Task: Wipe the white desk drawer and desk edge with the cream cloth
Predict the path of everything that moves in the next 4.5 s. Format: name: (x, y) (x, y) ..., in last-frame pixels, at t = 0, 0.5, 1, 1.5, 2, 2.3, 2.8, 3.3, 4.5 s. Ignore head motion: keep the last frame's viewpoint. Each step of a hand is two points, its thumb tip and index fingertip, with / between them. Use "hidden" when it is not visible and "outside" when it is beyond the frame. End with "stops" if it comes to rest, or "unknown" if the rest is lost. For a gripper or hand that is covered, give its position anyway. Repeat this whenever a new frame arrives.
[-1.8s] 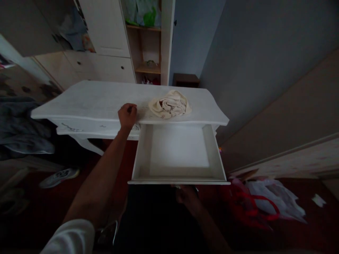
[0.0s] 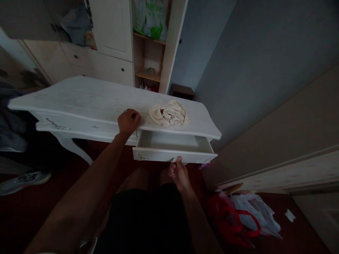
white desk drawer: (174, 147) (172, 139) stops
cream cloth: (169, 114) (169, 114) (169, 114) (169, 114) (169, 114) (169, 114) (161, 114) (164, 123) (161, 148)
right hand: (180, 156)/(172, 162) (177, 135)/(171, 143) (176, 132)/(169, 140) (175, 132)/(169, 140) (174, 136)/(171, 145) (180, 122)/(179, 128) (156, 116)/(167, 96) (167, 128)/(166, 116) (162, 143)/(170, 134)

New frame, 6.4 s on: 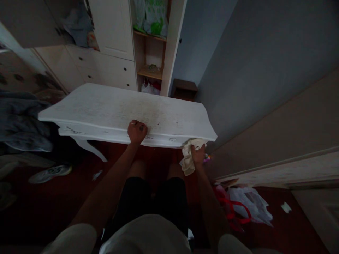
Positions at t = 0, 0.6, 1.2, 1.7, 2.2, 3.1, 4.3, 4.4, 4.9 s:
cream cloth: (190, 155) (148, 151) (155, 151) (193, 155) (177, 153) (154, 147) (213, 120) (208, 113) (183, 119)
right hand: (193, 146)/(203, 142) (147, 146)/(153, 137) (155, 150)/(158, 140) (198, 150)/(200, 148) (182, 145)/(185, 141) (155, 150)/(154, 140) (216, 118)/(225, 110) (212, 110)/(222, 101) (185, 126)/(188, 114)

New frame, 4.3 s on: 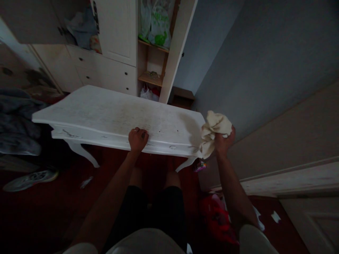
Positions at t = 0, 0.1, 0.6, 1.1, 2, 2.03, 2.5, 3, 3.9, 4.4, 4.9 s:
white desk drawer: (173, 149) (173, 149) (173, 149) (174, 149) (175, 156) (175, 157) (177, 166) (175, 172) (171, 174) (170, 176) (169, 176)
cream cloth: (213, 131) (209, 124) (184, 127) (187, 128) (187, 128) (187, 128) (187, 128) (187, 128) (187, 128) (187, 128) (183, 127)
left hand: (146, 133)/(146, 132) (146, 133)/(147, 133) (144, 138)/(146, 137) (169, 146)/(171, 151) (174, 162)/(176, 164) (174, 163)/(176, 166) (176, 185)/(176, 189) (177, 197)/(174, 202) (173, 204)/(171, 209) (171, 204)/(170, 208) (168, 203)/(170, 208)
right hand: (217, 129)/(226, 122) (213, 121)/(222, 114) (185, 134)/(188, 123) (196, 139)/(199, 130) (196, 138)/(199, 130) (196, 138)/(199, 130) (196, 138)/(199, 131) (196, 138)/(199, 131) (196, 138)/(199, 131) (196, 138)/(198, 131) (185, 125)/(197, 121)

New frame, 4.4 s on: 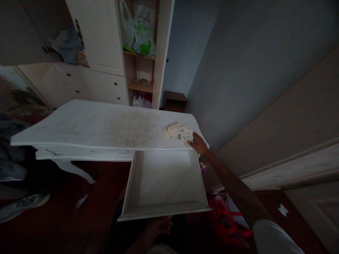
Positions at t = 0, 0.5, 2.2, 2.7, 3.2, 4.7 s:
cream cloth: (179, 132) (175, 131) (170, 158) (148, 159) (142, 162) (174, 196)
right hand: (188, 141)/(190, 133) (176, 129)/(188, 123) (171, 151)/(175, 148) (146, 153)/(150, 151) (139, 160)/(141, 155) (181, 207)/(171, 192)

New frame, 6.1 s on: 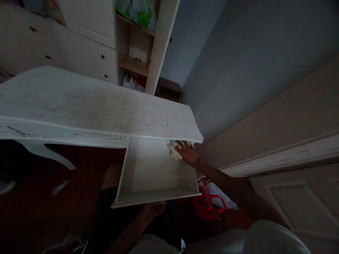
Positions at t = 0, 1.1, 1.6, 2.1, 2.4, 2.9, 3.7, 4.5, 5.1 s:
cream cloth: (177, 150) (192, 193) (145, 218) (116, 207) (127, 162) (146, 155) (143, 148) (134, 182) (154, 183)
right hand: (183, 152)/(176, 147) (196, 203)/(193, 183) (151, 228)/(140, 210) (123, 208)/(110, 196) (132, 163)/(122, 155) (151, 158)/(151, 152) (145, 146)/(149, 143) (132, 189)/(129, 184) (155, 188)/(150, 189)

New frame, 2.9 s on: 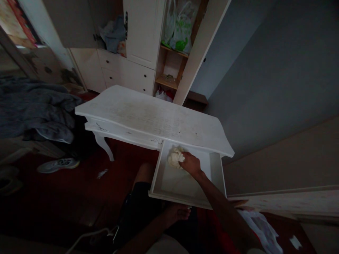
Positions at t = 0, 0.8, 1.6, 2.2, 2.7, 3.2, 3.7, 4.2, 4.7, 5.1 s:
cream cloth: (176, 157) (173, 151) (164, 179) (181, 185) (199, 188) (195, 161) (175, 152) (167, 175) (192, 189) (200, 193)
right hand: (180, 161)/(180, 155) (176, 149)/(178, 147) (163, 184)/(160, 179) (182, 190)/(177, 190) (205, 189)/(196, 181) (198, 165)/(199, 157) (176, 156)/(177, 147) (169, 183)/(163, 174) (201, 197)/(192, 190) (210, 203)/(199, 192)

